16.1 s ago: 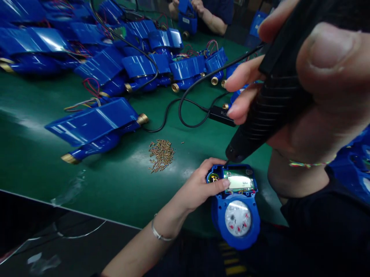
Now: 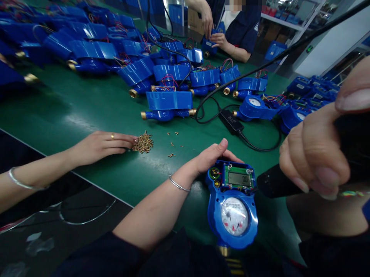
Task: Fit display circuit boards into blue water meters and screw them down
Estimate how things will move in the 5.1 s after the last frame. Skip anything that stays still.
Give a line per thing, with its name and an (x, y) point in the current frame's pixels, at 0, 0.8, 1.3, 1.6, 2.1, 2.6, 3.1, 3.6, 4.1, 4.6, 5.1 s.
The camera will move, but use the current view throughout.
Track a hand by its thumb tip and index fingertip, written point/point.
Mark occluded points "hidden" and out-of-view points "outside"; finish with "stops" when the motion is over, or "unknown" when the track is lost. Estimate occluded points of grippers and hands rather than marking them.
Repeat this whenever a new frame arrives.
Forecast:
black electric screwdriver: hidden hidden (238, 111) (223, 132) (228, 138) stops
blue water meter: (234, 203) (234, 204) (234, 205) (237, 199) (239, 189) (238, 189) (241, 190) (244, 192) (256, 203) (262, 210) (264, 207)

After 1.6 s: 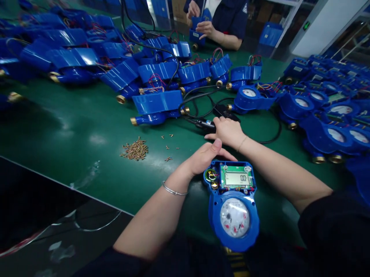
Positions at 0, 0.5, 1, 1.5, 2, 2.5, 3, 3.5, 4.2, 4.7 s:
black electric screwdriver: (219, 129) (223, 135) stops
blue water meter: (234, 205) (234, 189) (234, 195) (237, 193) (243, 194) hidden hidden hidden (242, 186) (231, 195)
left hand: (221, 139)/(237, 163) (222, 138)/(238, 164) (222, 139)/(237, 165) (223, 139)/(237, 164) (231, 146)/(236, 156) (240, 186)/(241, 186) (246, 189)/(240, 189) (249, 189)/(243, 190) (206, 173)/(206, 160) (206, 181)/(213, 161)
right hand: (207, 136)/(215, 125) (252, 166)/(251, 155) (237, 189)/(243, 162) (241, 196)/(249, 162) (239, 193)/(248, 160) unknown

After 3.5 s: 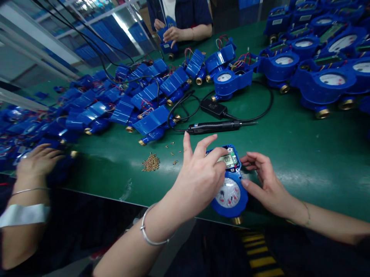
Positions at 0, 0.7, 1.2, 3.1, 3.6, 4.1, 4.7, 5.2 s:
blue water meter: hidden (190, 162) (201, 172) outside (337, 137) stops
blue water meter: (231, 82) (231, 82) (231, 82) (231, 82) (231, 82) (220, 87) (232, 137) (231, 191)
display circuit board in blue holder: hidden hidden hidden hidden hidden hidden (251, 103) (236, 151)
left hand: (227, 169)/(225, 171) (194, 167)/(192, 156) (191, 173)/(200, 155) (319, 138)/(288, 123) (206, 150)/(204, 142) (200, 147)/(197, 135) (189, 137)/(189, 130) (204, 166)/(212, 153)
right hand: (242, 182)/(247, 155) (247, 166)/(245, 151) (247, 166)/(243, 153) unknown

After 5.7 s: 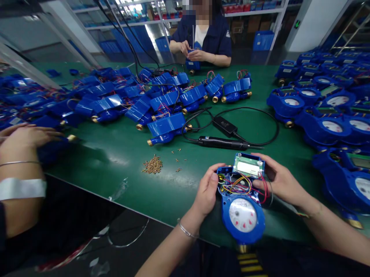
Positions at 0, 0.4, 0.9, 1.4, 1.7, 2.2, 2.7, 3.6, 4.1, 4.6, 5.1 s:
blue water meter: (243, 206) (245, 207) (251, 208) (250, 209) (252, 206) (253, 204) (254, 204) (258, 201) (259, 202) (254, 204) (250, 204)
display circuit board in blue holder: (249, 165) (248, 155) (257, 157) (254, 158) (256, 158) (257, 158) (259, 159) (261, 157) (262, 156) (254, 159) (247, 164)
left hand: (216, 174)/(224, 166) (245, 177)/(239, 175) (235, 171)/(231, 182) (229, 171)/(229, 173) (235, 177)/(238, 188) (236, 173)/(234, 183) (233, 172)/(237, 183) (238, 172)/(242, 179) (238, 169)/(240, 177) (236, 171)/(232, 178) (233, 175)/(230, 176)
right hand: (253, 183)/(250, 156) (251, 173)/(259, 152) (258, 176)/(269, 163) (252, 176)/(266, 154) (252, 177)/(266, 155) (253, 178)/(267, 154) (256, 182)/(274, 161) (258, 177)/(275, 162) (258, 177)/(274, 160) (253, 174)/(266, 153) (248, 179)/(257, 151)

